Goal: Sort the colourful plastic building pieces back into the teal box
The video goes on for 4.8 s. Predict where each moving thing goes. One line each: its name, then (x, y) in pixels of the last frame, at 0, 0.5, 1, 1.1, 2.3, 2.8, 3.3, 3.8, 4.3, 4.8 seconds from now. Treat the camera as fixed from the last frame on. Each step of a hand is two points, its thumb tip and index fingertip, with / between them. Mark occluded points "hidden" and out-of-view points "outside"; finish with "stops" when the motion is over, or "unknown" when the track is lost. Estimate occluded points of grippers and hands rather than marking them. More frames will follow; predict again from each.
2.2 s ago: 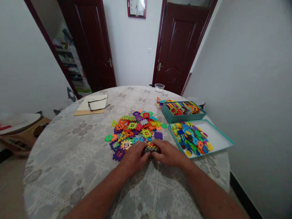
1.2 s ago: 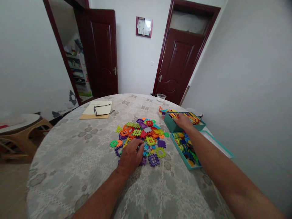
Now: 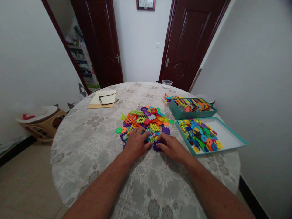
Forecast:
stack of purple and blue pieces: (156, 146) (155, 140) (154, 141) (155, 141) (158, 140) (159, 139) (182, 119) (188, 105) (182, 106) (182, 105)
left hand: (150, 143)/(150, 135) (144, 135)/(146, 134) (155, 136)/(151, 141) (154, 135)/(152, 142) (151, 139)/(151, 143) (149, 140)/(154, 135) (148, 140)/(152, 139) (145, 132)/(147, 131) (146, 135)/(149, 133) (147, 138)/(149, 136)
right hand: (159, 144)/(158, 143) (159, 140)/(158, 140) (159, 142)/(159, 139) (159, 141)/(159, 136) (161, 140)/(160, 140) (161, 140)/(160, 140) (183, 119)/(182, 120) (191, 103)/(191, 102) (188, 107)/(186, 106) (157, 133)/(158, 128)

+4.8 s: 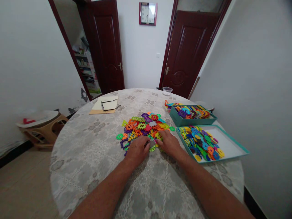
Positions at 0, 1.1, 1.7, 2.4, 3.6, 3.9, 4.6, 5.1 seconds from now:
stack of lime and light blue pieces: hidden (155, 143) (153, 141) (154, 140) (192, 113) (195, 112) hidden hidden
left hand: (148, 145)/(151, 142) (149, 146)/(153, 137) (148, 144)/(152, 136) (148, 143)/(151, 137) (151, 143)/(152, 141) (150, 143)/(152, 141) (120, 132)/(119, 127) (128, 137)/(125, 136)
right hand: (158, 140)/(159, 134) (160, 138)/(160, 141) (158, 139)/(157, 137) (159, 140)/(156, 132) (195, 116)/(190, 112) (198, 115)/(195, 111) (184, 115)/(185, 112) (192, 116)/(191, 113)

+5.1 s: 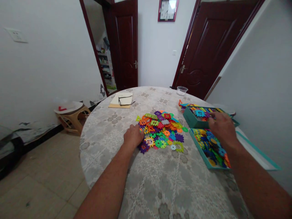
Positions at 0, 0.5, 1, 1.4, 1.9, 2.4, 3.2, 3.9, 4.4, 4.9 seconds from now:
yellow-topped stack of square pieces: (150, 142) (161, 149) (175, 144) (169, 145) (167, 142) (167, 142) (172, 140) (173, 137) (170, 142) (173, 138)
bunch of purple and orange square pieces: (144, 147) (144, 147) (144, 147) (144, 147) (144, 147) (144, 147) (166, 149) (162, 152) (177, 154) (170, 154)
left hand: (141, 130)/(138, 129) (152, 135)/(152, 137) (153, 143)/(154, 134) (151, 136)/(153, 136) (151, 131)/(152, 133) (160, 139)/(159, 139) (152, 152)/(152, 149) (149, 155)/(150, 144) (162, 162)/(161, 145) (156, 159)/(157, 156)
right hand: (209, 118)/(208, 115) (158, 153)/(157, 142) (173, 136)/(170, 135) (169, 141)/(168, 137) (169, 142)/(168, 137) (169, 142)/(166, 137) (174, 141)/(175, 144) (175, 140)/(173, 141) (171, 143)/(171, 145) (175, 139)/(175, 142)

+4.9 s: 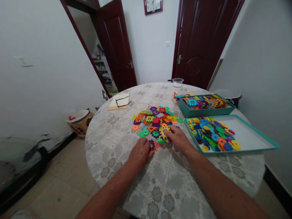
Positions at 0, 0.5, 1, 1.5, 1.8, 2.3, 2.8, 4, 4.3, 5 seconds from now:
yellow-topped stack of square pieces: (165, 131) (164, 131) (162, 135) (162, 134) (168, 124) (211, 102) hidden hidden hidden hidden
bunch of purple and orange square pieces: (152, 145) (153, 142) (148, 139) hidden hidden hidden hidden hidden hidden hidden
stack of orange, yellow and red pieces: hidden hidden hidden hidden hidden hidden (153, 129) (156, 134) (158, 136) hidden
left hand: (151, 152)/(151, 149) (151, 149)/(153, 146) (149, 141)/(148, 144) (161, 129)/(161, 132) (151, 128)/(152, 128) (148, 128)/(150, 126) (151, 133)/(152, 127) (153, 129)/(155, 134) (156, 131)/(156, 136) (146, 125)/(147, 128)
right hand: (164, 131)/(165, 134) (164, 131)/(165, 133) (162, 135)/(161, 134) (162, 136)/(160, 130) (170, 127)/(168, 124) (216, 104)/(212, 101) (177, 125)/(175, 123) (161, 136)/(156, 128) (160, 140)/(156, 130) unknown

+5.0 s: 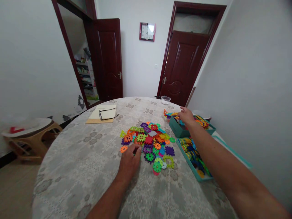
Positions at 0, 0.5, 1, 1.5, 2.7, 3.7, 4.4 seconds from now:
left hand: (141, 148)/(142, 151) (143, 154)/(144, 152) (159, 174)/(163, 160) (160, 175)/(161, 161) (157, 171)/(159, 156) (154, 169)/(158, 158) (156, 170)/(157, 167)

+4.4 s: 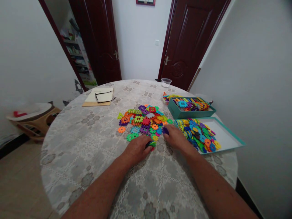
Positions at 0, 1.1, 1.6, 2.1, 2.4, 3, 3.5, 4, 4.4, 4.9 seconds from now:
bunch of green and blue gear discs: (152, 144) (151, 143) (152, 145) (151, 145) (152, 143) (178, 123) (202, 123) hidden hidden hidden
left hand: (151, 147)/(152, 145) (150, 148)/(151, 148) (149, 148)/(151, 146) (150, 149)/(150, 148) (150, 147)/(151, 144) (148, 154)/(147, 151) (145, 150)/(146, 148) (144, 144)/(146, 138) (143, 143)/(144, 138) (143, 140)/(144, 139)
right hand: (166, 133)/(163, 127) (158, 140)/(155, 136) (158, 138)/(158, 138) (154, 148)/(155, 146) (153, 147)/(153, 143) (182, 125)/(182, 124) (202, 123)/(203, 122) (158, 137)/(157, 135) (149, 144)/(148, 138) (148, 141)/(147, 138)

